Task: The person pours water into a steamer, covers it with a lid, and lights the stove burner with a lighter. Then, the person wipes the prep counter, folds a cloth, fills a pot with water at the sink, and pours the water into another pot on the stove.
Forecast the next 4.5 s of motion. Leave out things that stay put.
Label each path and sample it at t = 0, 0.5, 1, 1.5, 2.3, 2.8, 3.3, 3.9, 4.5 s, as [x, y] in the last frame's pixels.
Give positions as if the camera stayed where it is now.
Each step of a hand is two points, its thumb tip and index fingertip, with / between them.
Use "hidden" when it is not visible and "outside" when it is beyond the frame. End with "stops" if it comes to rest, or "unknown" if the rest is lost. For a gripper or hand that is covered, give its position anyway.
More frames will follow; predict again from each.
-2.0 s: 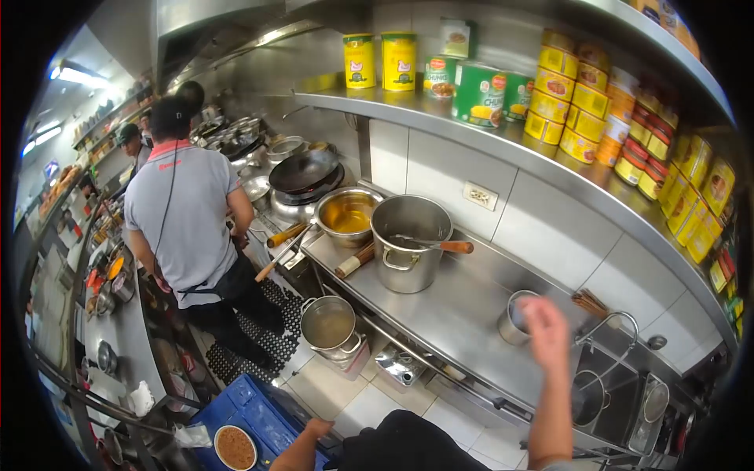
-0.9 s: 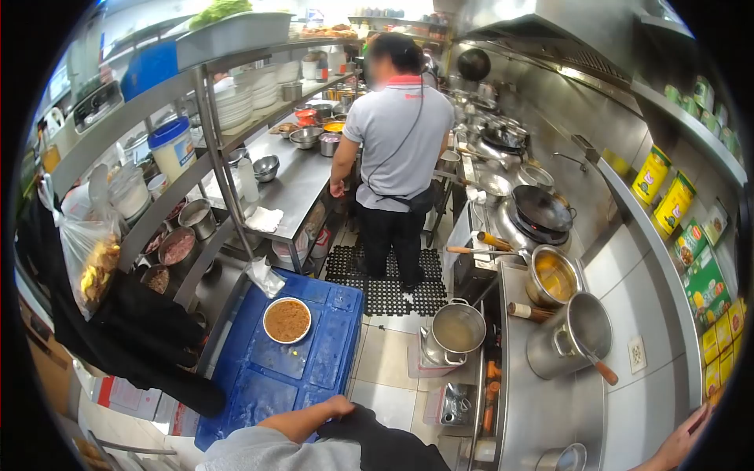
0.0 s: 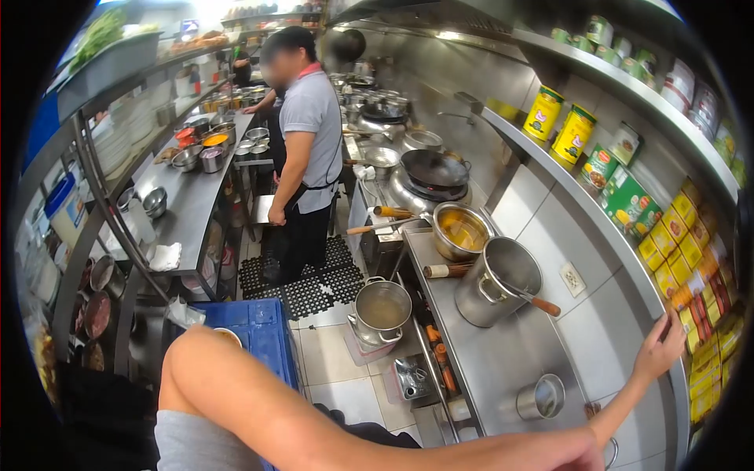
left hand: outside outside/[584, 457] [620, 375]/[641, 350] [675, 303]/[667, 302] [670, 287]/[656, 287] [671, 289]/[662, 289] [649, 316]/[656, 288] [637, 308]/[650, 288] [639, 307]/[649, 279]
right hand: [667, 316]/[674, 308] [668, 317]/[674, 310] [666, 326]/[675, 320] [663, 331]/[675, 316] [659, 329]/[671, 316] [660, 330]/[672, 316] [669, 314]/[671, 312] [667, 313]/[672, 308] [673, 308]/[680, 307]

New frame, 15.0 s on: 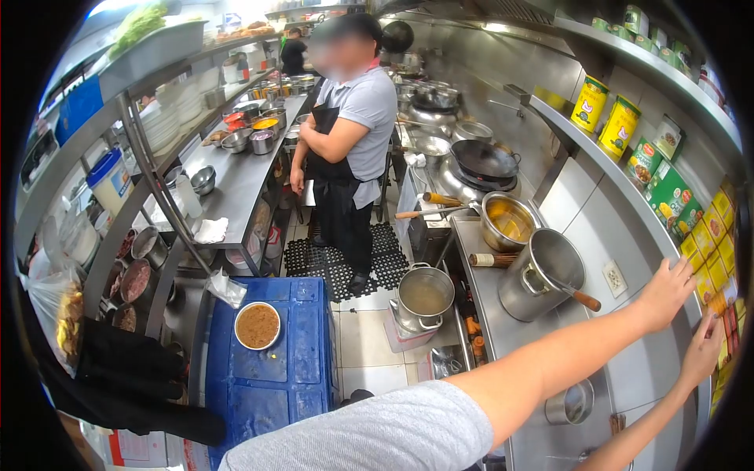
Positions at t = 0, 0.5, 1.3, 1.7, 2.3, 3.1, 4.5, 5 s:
chrome gooseneck faucet: hidden hidden [631, 463] [631, 463] [631, 463] [615, 450] outside outside
left hand: [674, 318]/[689, 277] [674, 303]/[688, 280] [677, 303]/[689, 277] [680, 299]/[694, 283] [681, 305]/[698, 286] [681, 303]/[696, 290] outside outside
right hand: [710, 314]/[709, 321] [710, 314]/[707, 326] [710, 314]/[712, 315] [708, 309]/[707, 315] [584, 438]/[582, 441] [582, 469]/[578, 466] outside outside

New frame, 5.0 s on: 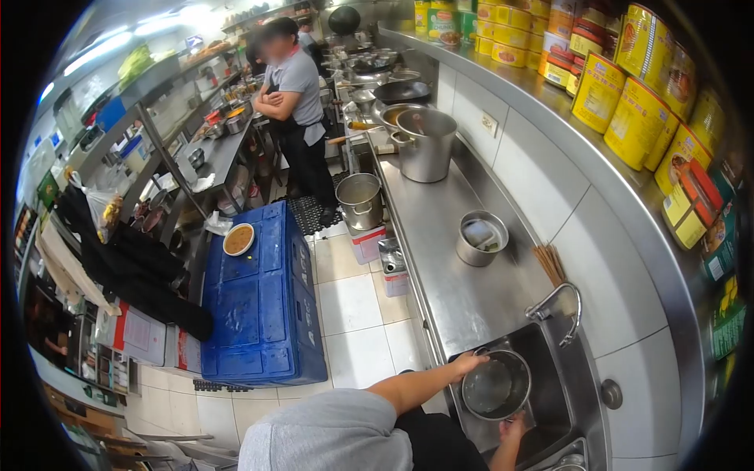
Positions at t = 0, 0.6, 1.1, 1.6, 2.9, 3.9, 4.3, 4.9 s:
left hand: [487, 358]/[487, 361] [483, 373]/[484, 377] [474, 376]/[467, 379] [468, 376]/[465, 371] [469, 376]/[465, 374] [469, 375]/[465, 374] [469, 375]/[465, 374] [475, 380]/[471, 382]
right hand: [525, 410]/[513, 414] [530, 409]/[523, 411] [525, 410]/[523, 409] [525, 408]/[524, 406] [526, 408]/[525, 406] [525, 410]/[523, 409] [526, 410]/[524, 409] [535, 411]/[538, 412]

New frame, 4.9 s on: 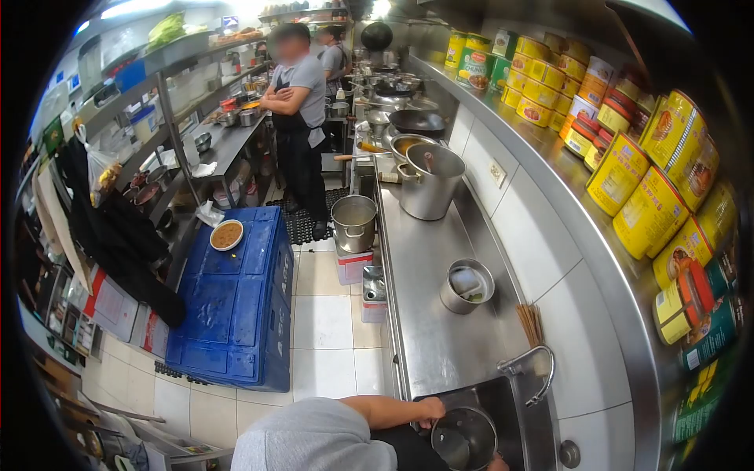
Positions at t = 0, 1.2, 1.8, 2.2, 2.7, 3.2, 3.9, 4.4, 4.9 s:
steel pot with handles: [464, 438] [463, 448] [417, 428] [409, 426] [401, 422] [399, 424] [404, 419] [408, 421] [410, 421]
left hand: [436, 422]/[432, 424] [448, 412]/[451, 408] [395, 397]/[410, 389] [384, 396]/[400, 388] [372, 398]/[396, 375] [371, 399]/[396, 383] [375, 399]/[394, 388] stops
right hand: [491, 458]/[494, 459] [523, 466]/[517, 461] [464, 456]/[471, 447] [447, 460]/[453, 453] [444, 457]/[455, 449] [445, 459]/[459, 446] [450, 455]/[459, 445] [453, 458]/[462, 445] [458, 453]/[467, 442]

